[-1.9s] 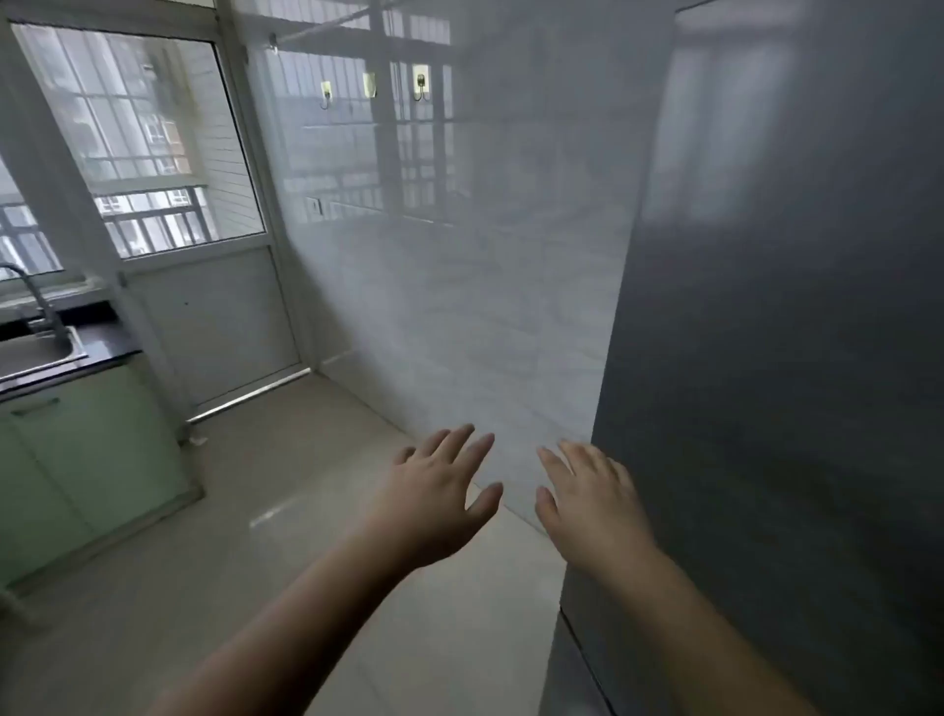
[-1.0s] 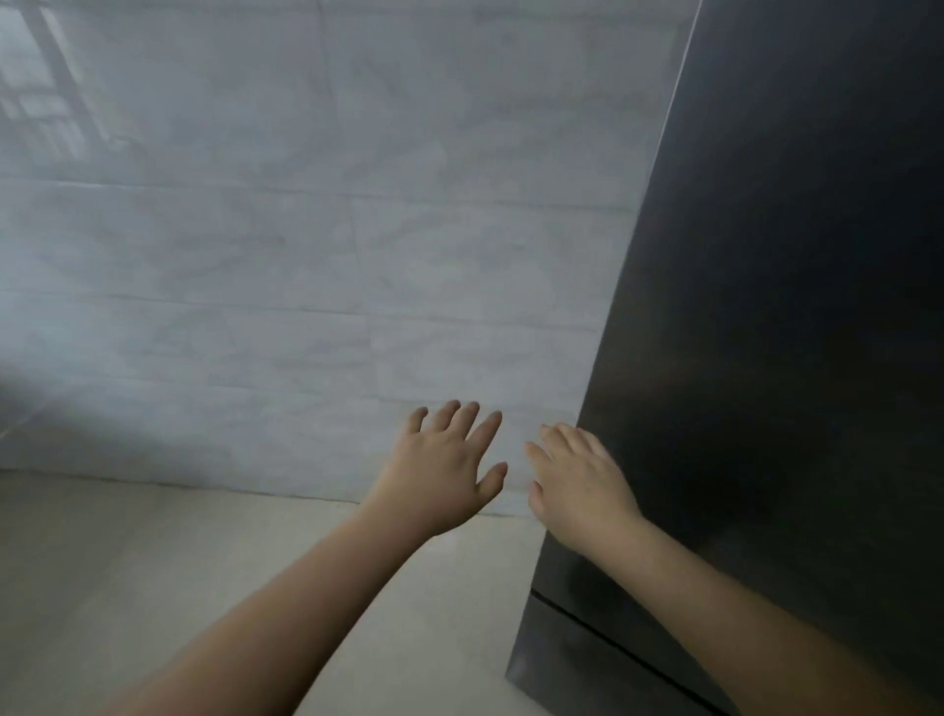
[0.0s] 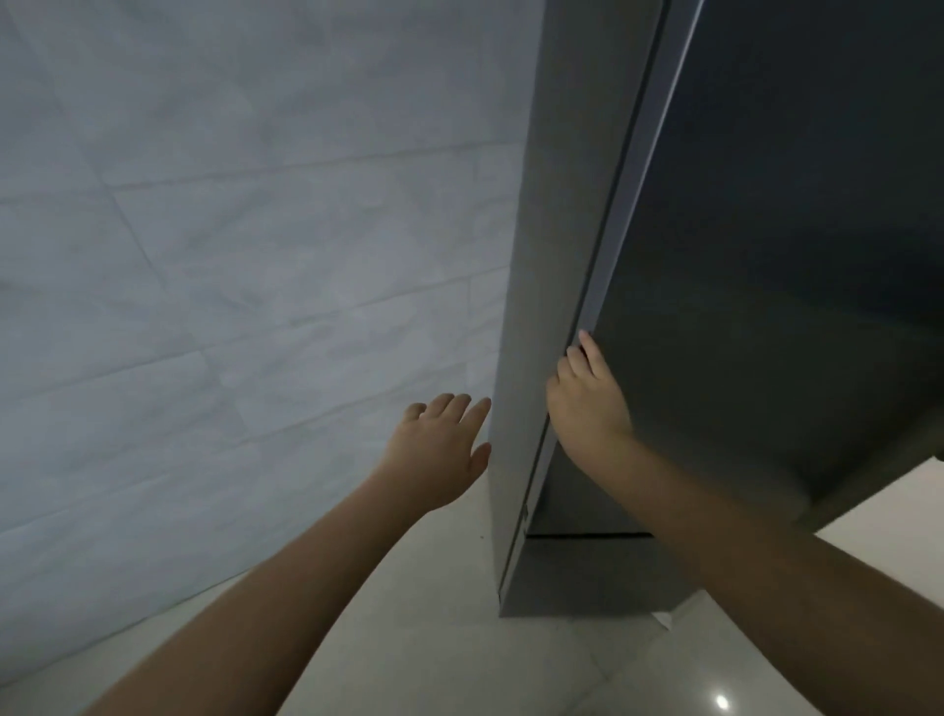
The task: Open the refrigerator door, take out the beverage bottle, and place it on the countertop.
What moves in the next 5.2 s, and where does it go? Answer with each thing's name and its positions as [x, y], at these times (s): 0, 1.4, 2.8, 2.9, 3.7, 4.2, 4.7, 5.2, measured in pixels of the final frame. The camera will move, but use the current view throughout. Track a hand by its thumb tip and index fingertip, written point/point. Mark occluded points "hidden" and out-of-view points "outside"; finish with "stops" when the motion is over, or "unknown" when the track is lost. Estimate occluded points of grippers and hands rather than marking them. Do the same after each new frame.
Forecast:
dark gray upper refrigerator door: [752, 266] [801, 298] outside outside outside stops
left hand: [489, 439]/[484, 389] [612, 570]/[592, 487] outside/[812, 678] outside/[770, 651] [799, 473]/[773, 396] [788, 281]/[768, 236] [729, 209]/[704, 176] [741, 163]/[716, 134]
right hand: [566, 409]/[564, 378] [632, 482]/[609, 448] outside outside outside [849, 307]/[857, 273] [769, 236]/[782, 211] [751, 211]/[766, 189]

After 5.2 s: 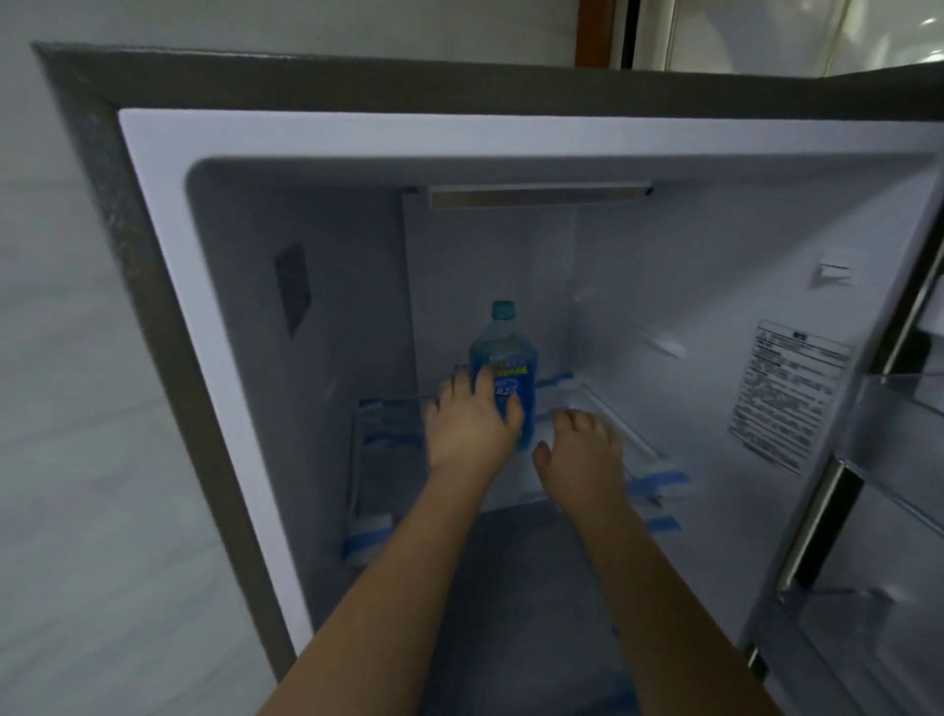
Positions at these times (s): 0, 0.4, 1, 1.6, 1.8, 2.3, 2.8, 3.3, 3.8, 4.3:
blue beverage bottle: [504, 376] [505, 383] [501, 387] [541, 394] [548, 398] [569, 462] [655, 561] outside hidden hidden
left hand: [510, 392]/[481, 359] [537, 354]/[466, 317] [528, 367]/[493, 355] [570, 382]/[537, 352] [575, 391]/[546, 355] [597, 463]/[569, 411] [694, 613]/[655, 485] outside unknown
right hand: [542, 439]/[556, 407] [539, 439]/[555, 410] [551, 420]/[556, 409] [560, 440]/[547, 439] [566, 445]/[554, 446] [593, 512]/[571, 513] [693, 668]/[651, 649] outside unknown

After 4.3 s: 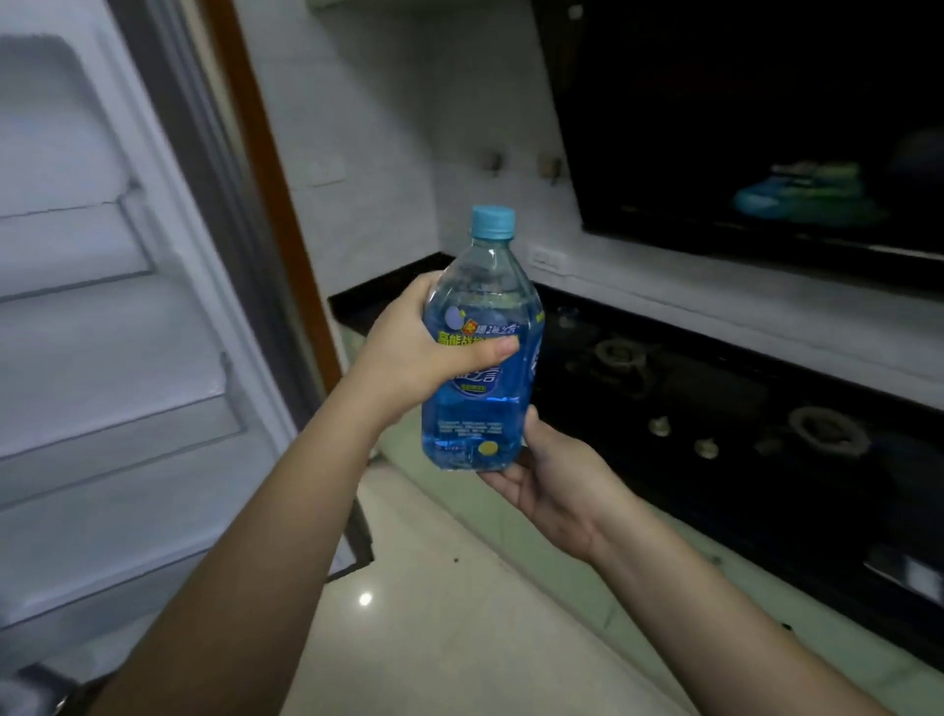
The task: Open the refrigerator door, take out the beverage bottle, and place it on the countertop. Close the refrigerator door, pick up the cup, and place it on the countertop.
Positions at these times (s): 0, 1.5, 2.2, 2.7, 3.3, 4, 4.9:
blue beverage bottle: [481, 350] outside outside outside outside outside outside
left hand: [514, 346]/[476, 290] outside outside outside outside outside outside/[891, 476]
right hand: [522, 402]/[484, 403] outside outside outside outside outside outside

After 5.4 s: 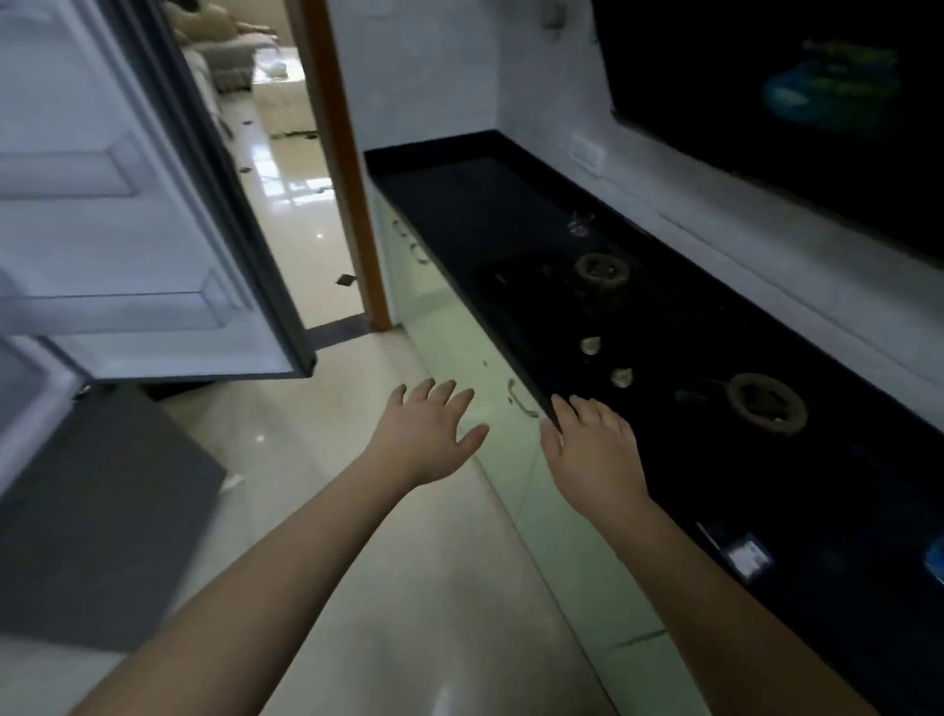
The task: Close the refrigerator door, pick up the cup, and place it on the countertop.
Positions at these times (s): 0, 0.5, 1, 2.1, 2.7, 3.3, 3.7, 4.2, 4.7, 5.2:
dark gray upper refrigerator door: [125, 199] [125, 199] [125, 199] [59, 39] outside outside outside outside outside outside
left hand: [484, 423]/[469, 384] [326, 331]/[304, 307] [228, 217]/[195, 198] [201, 138]/[172, 96] [155, 181]/[65, 125] outside outside outside outside outside
right hand: [546, 421]/[558, 394] [392, 329]/[395, 306] [279, 228]/[275, 209] [241, 149]/[218, 122] [185, 202]/[145, 174] outside outside outside outside outside

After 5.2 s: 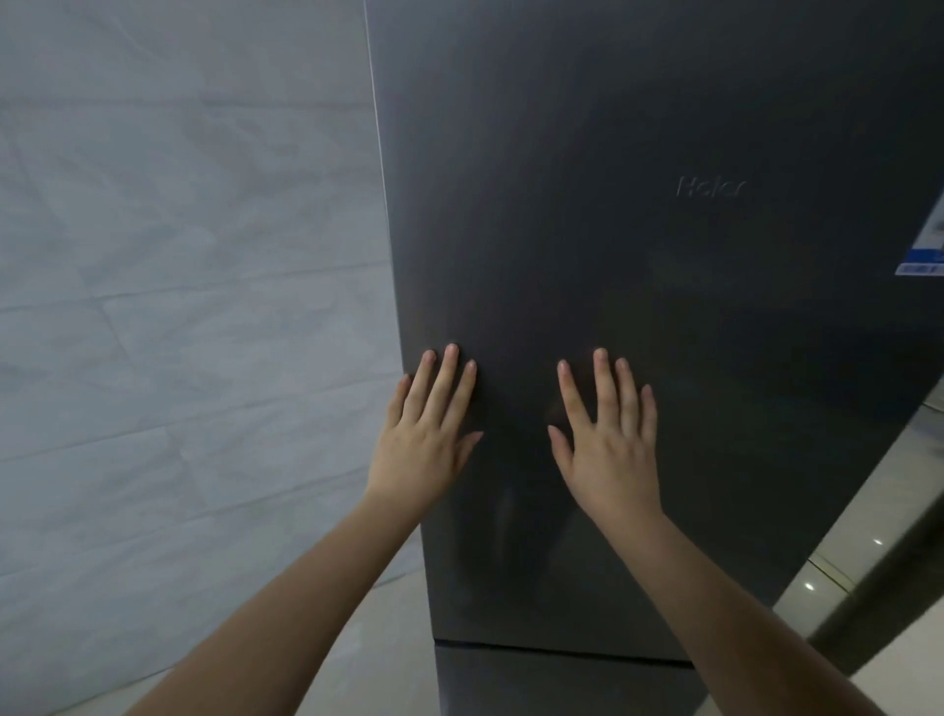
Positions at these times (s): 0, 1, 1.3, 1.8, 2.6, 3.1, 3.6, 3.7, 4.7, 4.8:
dark gray upper refrigerator door: [634, 310] [599, 310] [599, 310] [599, 310] hidden hidden hidden hidden hidden hidden
left hand: [474, 433]/[460, 366] [675, 507]/[673, 442] [934, 602]/[938, 537] outside unknown
right hand: [561, 428]/[575, 366] [718, 536]/[744, 490] outside outside unknown

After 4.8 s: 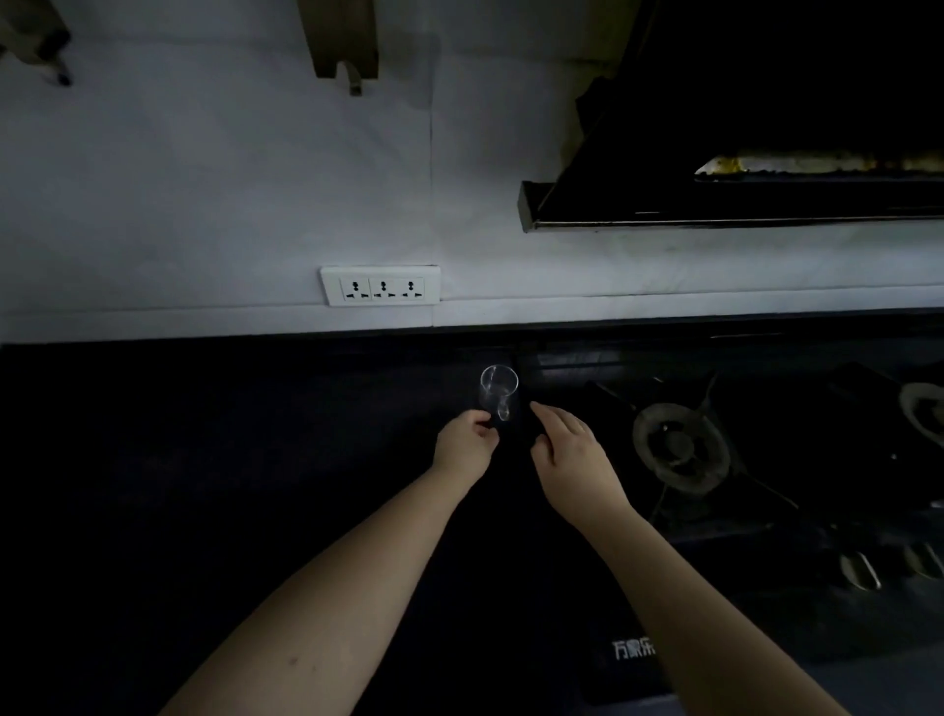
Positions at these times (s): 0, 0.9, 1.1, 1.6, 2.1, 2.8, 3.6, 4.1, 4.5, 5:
small clear glass cup: [499, 388] [505, 397] [502, 402] [503, 454] [609, 535] outside outside outside outside outside
left hand: [494, 429]/[490, 413] [497, 409]/[507, 421] [483, 417]/[495, 427] [467, 462]/[478, 490] [569, 533]/[577, 583] outside outside outside outside outside
right hand: [539, 437]/[536, 401] [554, 446]/[547, 414] [548, 455]/[544, 426] [530, 476]/[513, 457] [631, 555]/[618, 529] outside outside outside outside outside

